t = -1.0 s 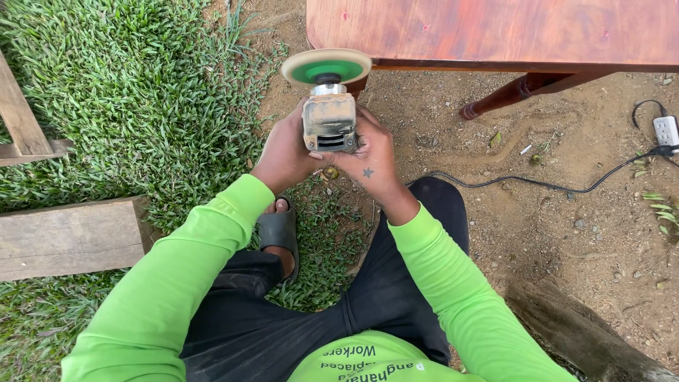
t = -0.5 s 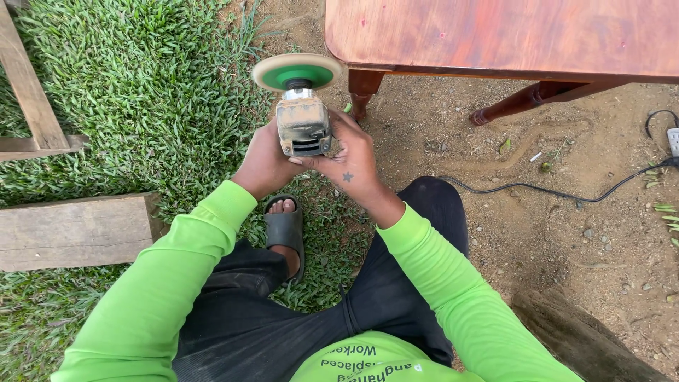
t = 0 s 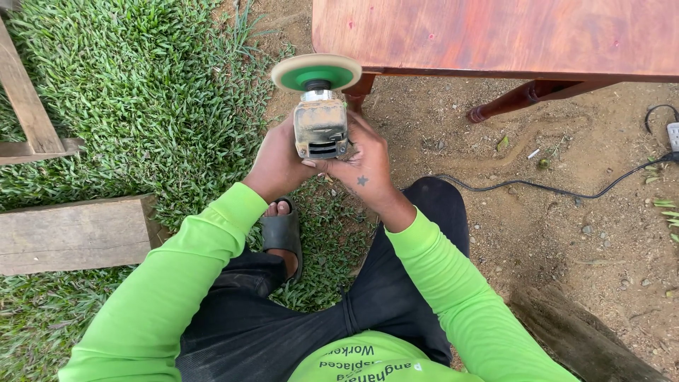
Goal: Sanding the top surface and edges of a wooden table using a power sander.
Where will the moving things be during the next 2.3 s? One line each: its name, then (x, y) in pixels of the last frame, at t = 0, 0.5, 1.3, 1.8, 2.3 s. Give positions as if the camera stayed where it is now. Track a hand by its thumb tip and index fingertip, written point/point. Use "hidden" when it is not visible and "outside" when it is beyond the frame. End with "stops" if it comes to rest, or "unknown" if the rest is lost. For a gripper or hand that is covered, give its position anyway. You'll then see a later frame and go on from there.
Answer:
angle grinder with green sanding disc: (319, 115) (314, 119) (292, 125) (302, 125) (305, 123)
left hand: (329, 163)/(321, 111) (326, 166)/(318, 126) (310, 166)/(297, 128) (317, 167)/(305, 124) (319, 167)/(307, 122)
right hand: (307, 162)/(322, 116) (308, 164)/(324, 115) (286, 165)/(302, 115) (296, 166)/(311, 115) (302, 165)/(317, 115)

